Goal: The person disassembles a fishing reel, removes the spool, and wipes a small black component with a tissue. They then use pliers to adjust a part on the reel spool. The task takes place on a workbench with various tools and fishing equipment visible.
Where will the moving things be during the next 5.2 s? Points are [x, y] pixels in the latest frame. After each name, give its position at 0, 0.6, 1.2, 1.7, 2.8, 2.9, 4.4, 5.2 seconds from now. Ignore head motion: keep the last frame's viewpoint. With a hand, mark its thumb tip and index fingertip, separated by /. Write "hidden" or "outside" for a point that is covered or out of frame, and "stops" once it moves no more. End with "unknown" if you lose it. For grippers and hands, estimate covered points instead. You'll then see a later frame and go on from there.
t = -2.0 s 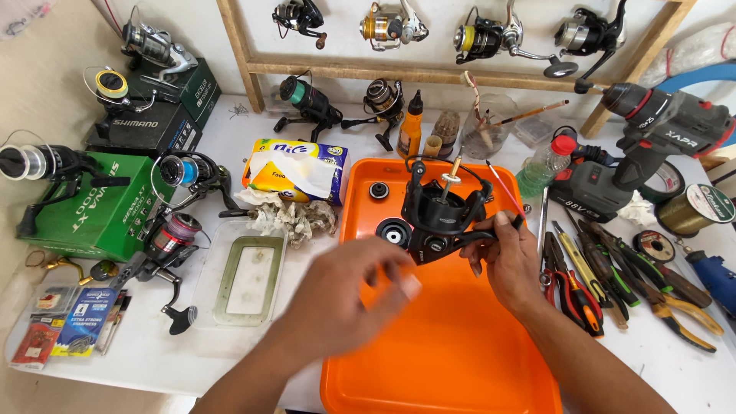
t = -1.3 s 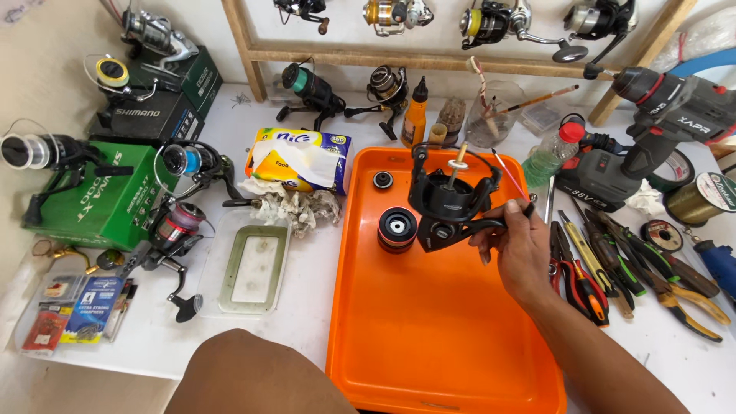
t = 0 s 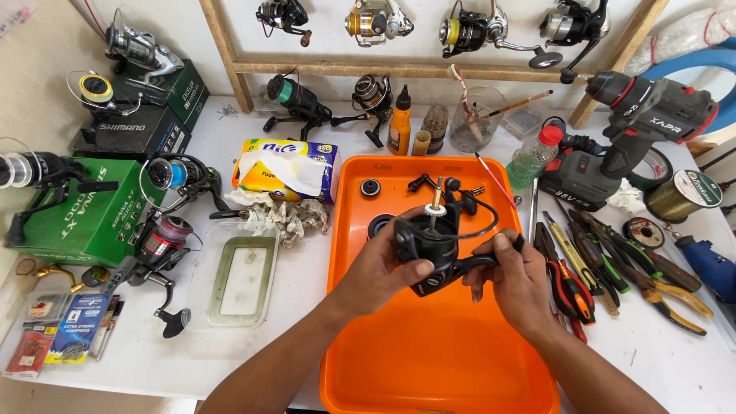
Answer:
black spinning reel body: [432, 250] [433, 265] [435, 261] [435, 263] [419, 256] [418, 253] [419, 255] [427, 268]
left hand: [432, 270]/[427, 210] [420, 292]/[434, 231] [438, 294]/[435, 222] [442, 301]/[440, 225] [424, 288]/[417, 222] [425, 286]/[418, 220] [419, 281]/[413, 222] [424, 299]/[419, 243]
right hand: [501, 239]/[475, 253] [505, 255]/[476, 269] [507, 251]/[478, 266] [507, 257]/[480, 268] [480, 271]/[460, 261] [480, 270]/[459, 260] [470, 265]/[466, 260] [467, 265]/[459, 261]

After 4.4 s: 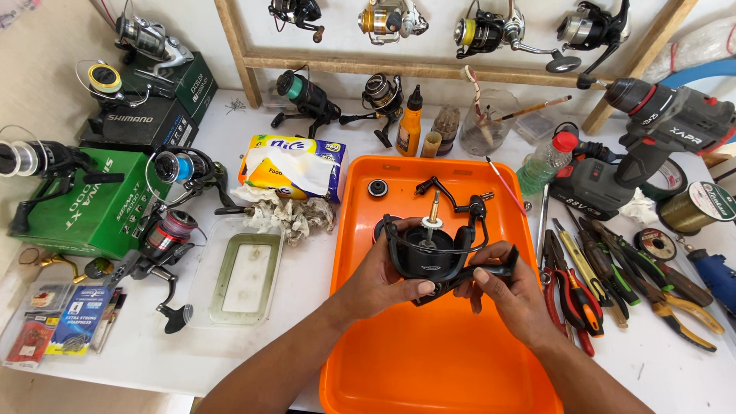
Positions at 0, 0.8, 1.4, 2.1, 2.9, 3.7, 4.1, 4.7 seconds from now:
black spinning reel body: [428, 259] [436, 273] [436, 273] [429, 257] [436, 257] [444, 274] [441, 270] [420, 310]
left hand: [428, 286]/[423, 225] [434, 305]/[430, 248] [435, 307]/[430, 248] [427, 278]/[420, 225] [430, 278]/[427, 226] [403, 258]/[386, 219] [401, 247]/[395, 206] [397, 240]/[383, 196]
right hand: [479, 271]/[475, 265] [476, 271]/[468, 266] [478, 272]/[466, 270] [491, 278]/[501, 243] [479, 266]/[479, 262] [495, 286]/[488, 284] [479, 285]/[477, 278] [474, 316]/[456, 311]

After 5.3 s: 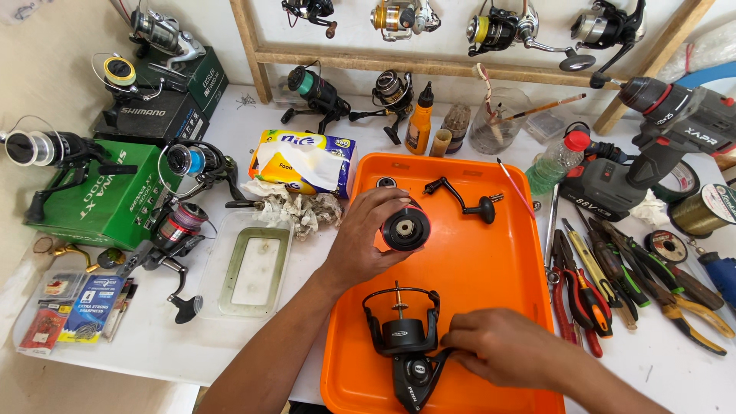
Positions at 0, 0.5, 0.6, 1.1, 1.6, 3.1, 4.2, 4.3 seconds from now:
black spool with red rim: [405, 228] [412, 238] [410, 237] [419, 240] [418, 241] [406, 230] [408, 242] [408, 242]
left hand: [420, 247]/[408, 203] [430, 260]/[419, 210] [429, 261]/[418, 211] [430, 260]/[428, 212] [430, 261]/[428, 212] [415, 249]/[406, 208] [399, 219]/[390, 188] [380, 203]/[372, 184]
right hand: [456, 351]/[448, 346] [454, 249]/[450, 233] [455, 251]/[450, 231] [452, 271]/[442, 225] [454, 275]/[442, 230] [500, 232]/[492, 227] [425, 194]/[434, 183] [411, 194]/[422, 176]

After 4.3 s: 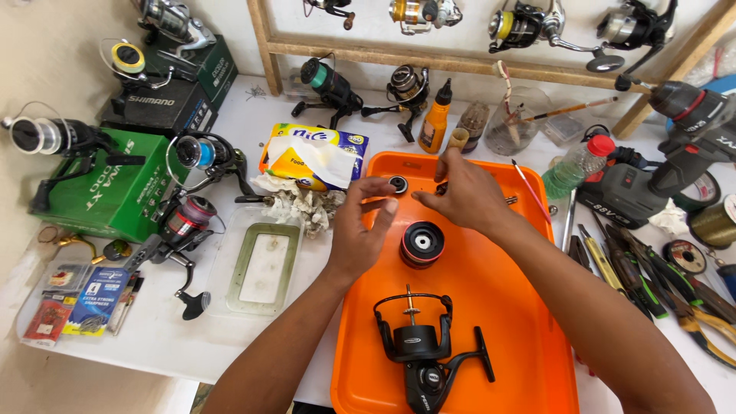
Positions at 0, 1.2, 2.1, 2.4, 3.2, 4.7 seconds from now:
small round black drag knob: [398, 184] [398, 184] [398, 184] [398, 184] hidden [448, 234]
crumpled piece of white tissue: [274, 184] hidden [330, 124] [452, 169] [489, 216] [467, 251]
left hand: [398, 204]/[390, 183] [401, 221]/[401, 211] [407, 222]/[404, 215] [402, 216]/[400, 203] [406, 189]/[405, 163] [458, 258]/[444, 209]
right hand: [427, 194]/[440, 176] [270, 177]/[259, 178] [345, 119]/[336, 104] [454, 141]/[451, 132] [482, 214]/[476, 199] [470, 244]/[468, 222]

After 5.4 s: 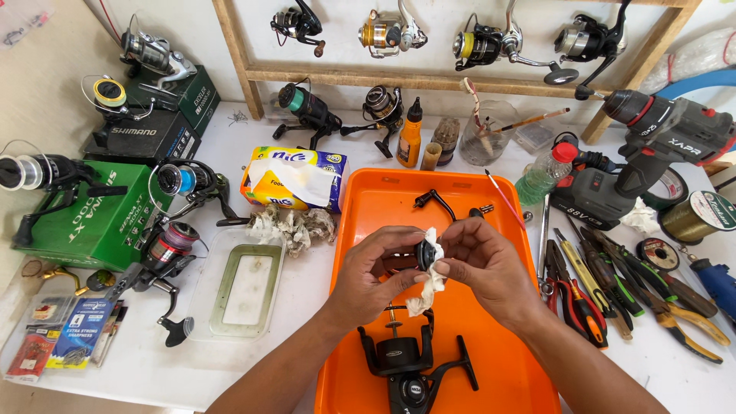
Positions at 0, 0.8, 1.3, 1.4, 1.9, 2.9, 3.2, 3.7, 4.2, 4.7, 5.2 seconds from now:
small round black drag knob: [424, 254] [422, 254] [421, 273] [418, 271] [418, 256] [419, 267] [420, 255] [416, 240] [418, 243] stops
crumpled piece of white tissue: [430, 274] [430, 265] [428, 275] [427, 277] [430, 276] [441, 274] [450, 264] [463, 252] [426, 252] [433, 258] [443, 263]
left hand: [425, 274]/[417, 234] [423, 266]/[424, 238] [419, 259]/[429, 249] [415, 255]/[428, 250] [414, 259]/[431, 251] [413, 261]/[431, 265] [412, 260]/[431, 246] [409, 251]/[420, 228] [419, 259]/[431, 237] [415, 257]/[424, 235] [414, 256]/[425, 231]
right hand: [440, 263]/[444, 235] [437, 267]/[435, 250] [436, 271]/[427, 265] [435, 273]/[427, 266] [434, 268]/[433, 252] [452, 263]/[447, 255] [468, 245]/[462, 233] [492, 235]/[488, 225] [431, 262]/[424, 254] [434, 259]/[436, 252] [446, 257]/[444, 243]

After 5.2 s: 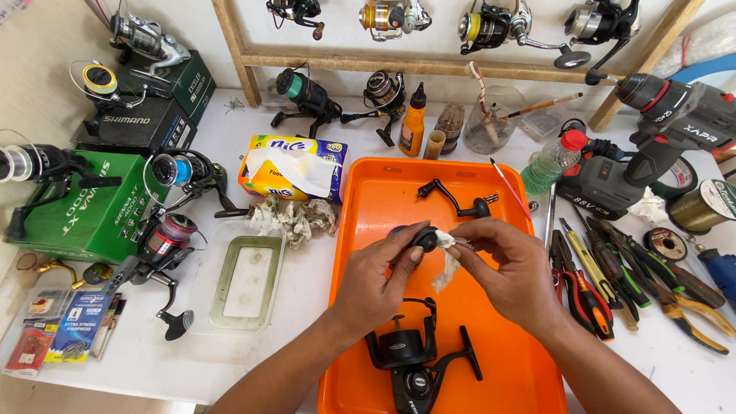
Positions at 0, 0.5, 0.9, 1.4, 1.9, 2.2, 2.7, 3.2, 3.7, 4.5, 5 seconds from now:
crumpled piece of white tissue: [447, 255] [436, 254] [437, 274] [442, 253] [433, 257] [435, 275] [441, 256] [438, 256] [436, 274] [436, 253] [435, 278]
left hand: [418, 248]/[429, 222] [424, 254]/[436, 230] [423, 261]/[432, 232] [423, 261]/[434, 234] [421, 261]/[431, 232] [420, 261]/[428, 233] [429, 269]/[429, 252] [425, 267]/[417, 262] [425, 268]/[413, 265] [425, 268]/[424, 235] [421, 267]/[415, 235]
right hand: [451, 249]/[449, 235] [441, 250]/[436, 246] [445, 255]/[443, 248] [448, 257]/[444, 252] [440, 262]/[438, 254] [443, 259]/[443, 253] [450, 258]/[449, 252] [447, 260]/[444, 254] [445, 259]/[446, 250] [449, 262]/[441, 254] [442, 256]/[442, 248]

